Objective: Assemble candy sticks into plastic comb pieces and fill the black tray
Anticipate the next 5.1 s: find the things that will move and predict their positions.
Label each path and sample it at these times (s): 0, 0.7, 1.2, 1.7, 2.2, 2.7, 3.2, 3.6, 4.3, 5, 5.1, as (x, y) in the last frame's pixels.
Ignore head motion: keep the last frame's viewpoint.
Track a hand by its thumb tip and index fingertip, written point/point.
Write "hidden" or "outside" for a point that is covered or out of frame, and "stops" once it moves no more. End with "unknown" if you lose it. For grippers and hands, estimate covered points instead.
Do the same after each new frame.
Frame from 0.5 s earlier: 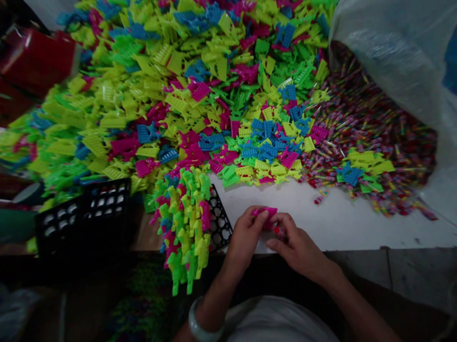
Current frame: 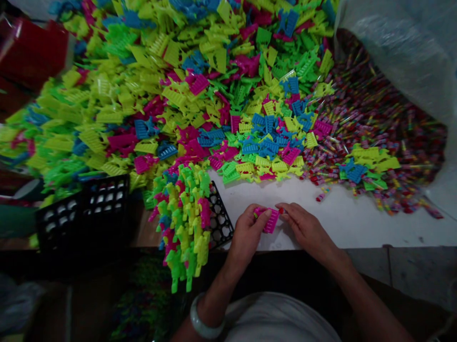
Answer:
pink plastic comb piece: (269, 219) (271, 222) (273, 220) (276, 219) (274, 218) (275, 217) (370, 167) stops
pink plastic comb piece: (290, 154) (290, 154) (290, 154) (290, 154) (290, 154) (290, 154) (290, 154) (295, 158) (266, 206) (263, 210) (260, 210)
red-capped candy stick: hidden hidden hidden hidden hidden hidden hidden hidden (284, 186) (279, 189) (274, 185)
left hand: (270, 211)/(269, 216) (273, 214)/(270, 219) (273, 210)/(270, 216) (274, 209)/(273, 215) (271, 207)/(270, 213) (272, 207)/(270, 213) (267, 192)/(268, 186) (266, 190)/(270, 188) (268, 200)/(268, 202) (266, 202)/(265, 203) (263, 202)/(263, 204)
right hand: (284, 217)/(274, 210) (284, 225)/(279, 227) (272, 231)/(284, 221) (273, 232)/(280, 218) (272, 229)/(278, 208) (271, 227)/(275, 206) (323, 168)/(331, 154) (296, 164)/(297, 162) (290, 189)/(285, 186) (281, 188)/(275, 187) (279, 186)/(273, 184)

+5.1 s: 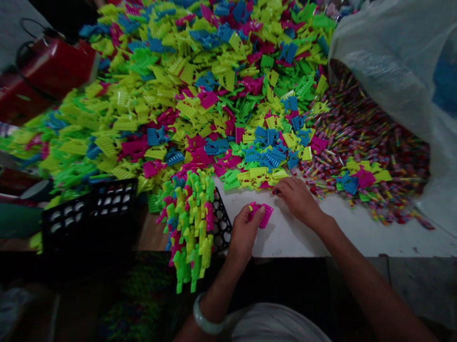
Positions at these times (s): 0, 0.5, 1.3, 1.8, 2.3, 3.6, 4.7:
pink plastic comb piece: (264, 215) (263, 213) (264, 213) (263, 216) (266, 218) (272, 222) (275, 223)
red-capped candy stick: (276, 192) (277, 208) (277, 209) (277, 214) (278, 215) hidden hidden
left hand: (267, 207)/(265, 209) (264, 208)/(264, 211) (264, 208)/(264, 211) (263, 211)/(261, 217) (266, 211)/(266, 217) (271, 213)/(271, 218) (273, 212)/(270, 220)
right hand: (281, 192)/(276, 191) (279, 211)/(272, 206) (279, 212)/(274, 208) (278, 219)/(272, 215) (273, 227)/(273, 215) (269, 231)/(273, 210) (272, 233)/(277, 214)

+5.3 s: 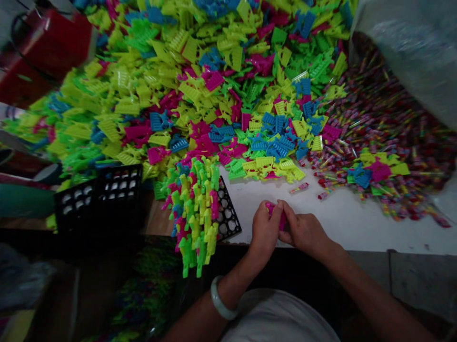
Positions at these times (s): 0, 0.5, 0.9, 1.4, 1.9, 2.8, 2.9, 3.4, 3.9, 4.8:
pink plastic comb piece: (279, 217) (378, 155) (356, 160) stops
yellow plastic comb piece: (291, 171) (291, 171) (293, 173) (280, 203) (277, 208) (276, 211) (277, 210) (276, 212) (277, 216) (371, 158)
red-capped candy stick: (299, 189) (299, 189) (299, 192) (299, 194) (299, 197) (291, 207) (291, 206) (285, 207) hidden hidden
left hand: (281, 204)/(278, 213) (277, 190)/(278, 187) (271, 190)/(273, 186) (280, 194)/(279, 193) (277, 198)/(275, 198) (278, 203)/(276, 204) (279, 204)/(277, 204) (276, 205)/(275, 206) (277, 204)/(275, 205) (278, 194)/(277, 181)
right hand: (277, 226)/(280, 202) (332, 174)/(340, 158) (302, 173)/(297, 165) (300, 200)/(289, 189) (295, 201)/(293, 196) (294, 208)/(288, 203) (294, 208)/(288, 205) (288, 211)/(278, 209) (274, 225)/(277, 199) (289, 206)/(280, 198)

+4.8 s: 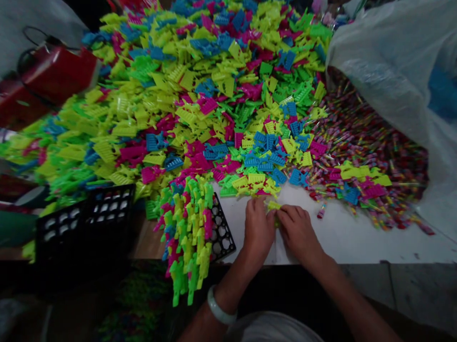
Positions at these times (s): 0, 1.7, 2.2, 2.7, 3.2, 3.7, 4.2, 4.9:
yellow plastic comb piece: (273, 205) (273, 229) (274, 228) (272, 226) (273, 225) (273, 226) (344, 177) (352, 173)
blue plastic comb piece: (298, 178) (298, 178) (298, 178) (298, 178) (298, 178) (298, 178) (298, 178) (280, 215)
left hand: (270, 209)/(269, 196) (274, 222)/(273, 219) (276, 225)/(271, 226) (274, 223)/(269, 223) (270, 217)/(270, 221) (269, 218)/(269, 222) (269, 211)/(271, 207) (281, 210)/(283, 217)

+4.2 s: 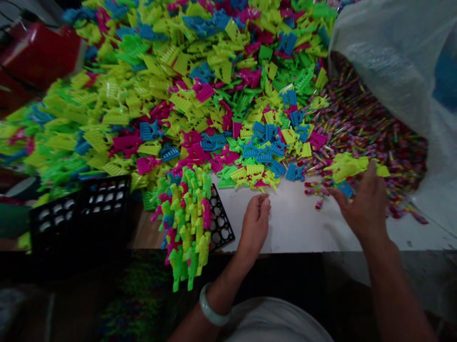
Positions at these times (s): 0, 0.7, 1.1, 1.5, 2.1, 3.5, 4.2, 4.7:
blue plastic comb piece: (294, 172) (278, 207) (272, 206) (271, 207) (275, 211) (271, 214) (310, 193) (357, 165)
red-capped candy stick: hidden hidden (311, 188) (297, 207) (282, 202) (282, 208) hidden hidden
left hand: (268, 202)/(271, 199) (280, 201)/(282, 208) (272, 206)/(272, 208) (269, 206)/(270, 207) (272, 208)/(278, 202) (270, 207)/(271, 214) (272, 199)/(278, 199) (259, 181)/(252, 167)
right hand: (324, 190)/(356, 166) (291, 210)/(281, 204) (315, 187)/(316, 187) (294, 207)/(298, 204) (280, 210)/(281, 205) (274, 225)/(275, 203) (308, 203)/(323, 179) (306, 188)/(304, 186)

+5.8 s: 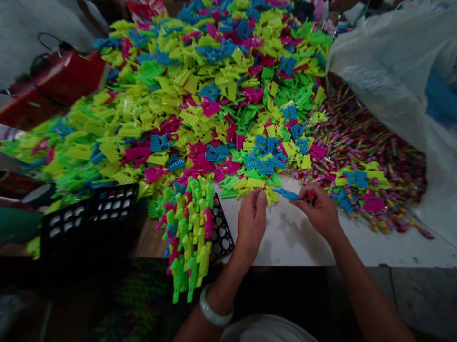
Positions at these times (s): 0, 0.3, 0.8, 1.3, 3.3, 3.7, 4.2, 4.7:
blue plastic comb piece: (288, 195) (271, 215) (275, 230) (275, 227) (266, 220) (271, 222) (268, 222) (269, 228)
red-capped candy stick: (311, 197) (296, 214) (290, 222) (288, 221) hidden (284, 229) (279, 228) hidden
left hand: (262, 194)/(265, 192) (277, 214)/(275, 216) (283, 227)/(278, 232) (278, 223)/(272, 230) (275, 215)/(272, 220) (272, 215)/(271, 219) (270, 218)/(268, 223) (270, 223)/(268, 227)
right hand: (291, 198)/(299, 200) (289, 221)/(287, 213) (287, 228)/(284, 228) (287, 226)/(281, 224) (271, 235)/(265, 213) (279, 238)/(281, 208) (283, 232)/(279, 212) (277, 235)/(273, 217)

